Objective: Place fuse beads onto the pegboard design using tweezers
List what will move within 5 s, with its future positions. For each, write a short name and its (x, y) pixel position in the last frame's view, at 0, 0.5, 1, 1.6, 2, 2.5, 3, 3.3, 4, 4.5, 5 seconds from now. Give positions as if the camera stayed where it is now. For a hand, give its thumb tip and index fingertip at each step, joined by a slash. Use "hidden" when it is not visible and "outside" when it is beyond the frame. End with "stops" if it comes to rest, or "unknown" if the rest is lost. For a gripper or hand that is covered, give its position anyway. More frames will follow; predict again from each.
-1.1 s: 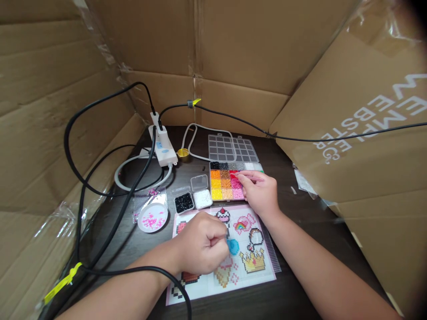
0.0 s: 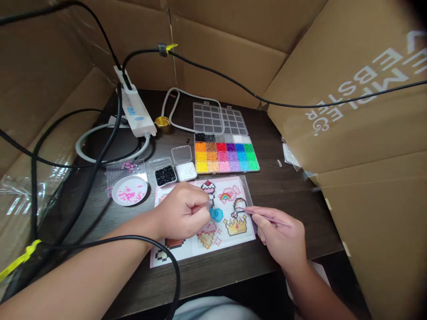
pink tweezers: (264, 216) (262, 215) (262, 216) (265, 197) (230, 148) (229, 151) (229, 152) (230, 151) (271, 211) (264, 214) (262, 214)
left hand: (205, 207)/(187, 215) (204, 207)/(187, 216) (204, 208)/(187, 217) (204, 211)/(187, 217) (201, 211)/(185, 215) (205, 210)/(187, 217) (211, 194)/(191, 212) stops
right hand: (254, 215)/(249, 211) (254, 213)/(249, 210) (253, 214)/(248, 210) (256, 194)/(251, 189) (223, 144)/(222, 146) (220, 149)/(218, 149) (221, 148)/(219, 150) (221, 148)/(220, 149) (261, 208)/(255, 204) (255, 211)/(249, 208) (253, 211)/(247, 208)

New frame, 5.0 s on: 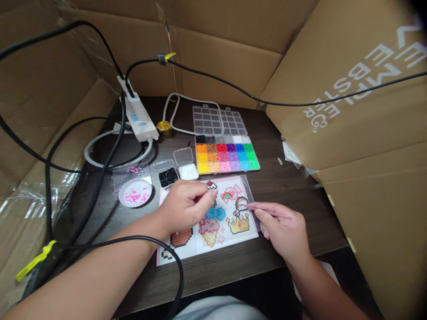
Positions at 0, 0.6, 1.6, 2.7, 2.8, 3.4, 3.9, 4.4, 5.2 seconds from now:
pink tweezers: (264, 212) (268, 197) (228, 150) (228, 152) (228, 152) (229, 150) (271, 172) (269, 214) (267, 216)
right hand: (255, 209)/(249, 206) (261, 196)/(256, 192) (219, 149)/(218, 149) (219, 149)/(218, 150) (219, 149)/(218, 150) (220, 147)/(220, 148) (258, 170)/(258, 169) (259, 211)/(255, 207) (256, 212)/(251, 208)

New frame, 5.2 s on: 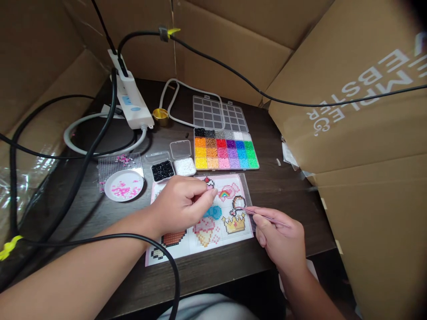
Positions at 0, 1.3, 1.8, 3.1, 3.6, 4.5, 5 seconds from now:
pink tweezers: (264, 217) (273, 200) (230, 146) (229, 147) (286, 167) (266, 215) (265, 215)
right hand: (253, 212)/(248, 208) (264, 196)/(260, 194) (221, 141)/(219, 141) (219, 143)/(219, 144) (277, 165)/(273, 162) (257, 214)/(252, 212) (256, 214)/(251, 214)

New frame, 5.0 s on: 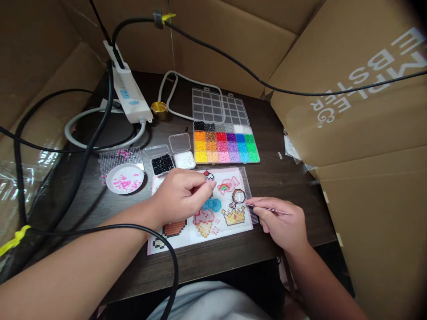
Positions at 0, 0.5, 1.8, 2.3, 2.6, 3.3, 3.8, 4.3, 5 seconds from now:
pink tweezers: (264, 208) (267, 206) (227, 140) (226, 140) (226, 139) (234, 137) (267, 201) (264, 206) (265, 206)
right hand: (255, 206)/(250, 207) (256, 205)/(252, 204) (217, 136)/(216, 136) (216, 136)/(216, 137) (215, 136)/(215, 137) (224, 133)/(222, 134) (258, 198)/(252, 196) (253, 204)/(247, 201) (253, 204)/(248, 201)

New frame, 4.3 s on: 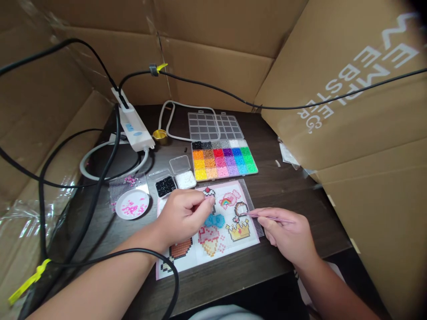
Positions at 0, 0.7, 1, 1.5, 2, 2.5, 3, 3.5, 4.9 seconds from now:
pink tweezers: (268, 218) (268, 218) (270, 196) (226, 155) (224, 155) (225, 155) (236, 154) (273, 210) (266, 182)
right hand: (257, 216)/(250, 214) (257, 217)/(251, 214) (259, 195)/(255, 192) (215, 153)/(217, 154) (215, 153)/(213, 155) (216, 153)/(214, 154) (224, 149)/(223, 151) (263, 210)/(257, 207) (255, 182)/(250, 177)

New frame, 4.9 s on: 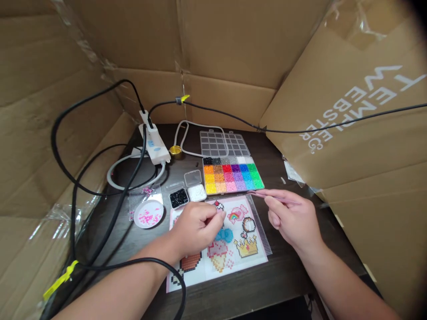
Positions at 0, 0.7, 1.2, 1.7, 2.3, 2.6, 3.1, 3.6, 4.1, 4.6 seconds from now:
pink tweezers: (274, 197) (229, 170) (233, 169) (232, 169) (231, 170) (234, 168) (282, 212) (280, 228) stops
right hand: (263, 196)/(258, 192) (220, 168)/(219, 169) (224, 166)/(224, 168) (224, 167)/(223, 168) (222, 167)/(222, 169) (224, 165)/(224, 168) (276, 210)/(272, 207) (272, 227)/(269, 229) stops

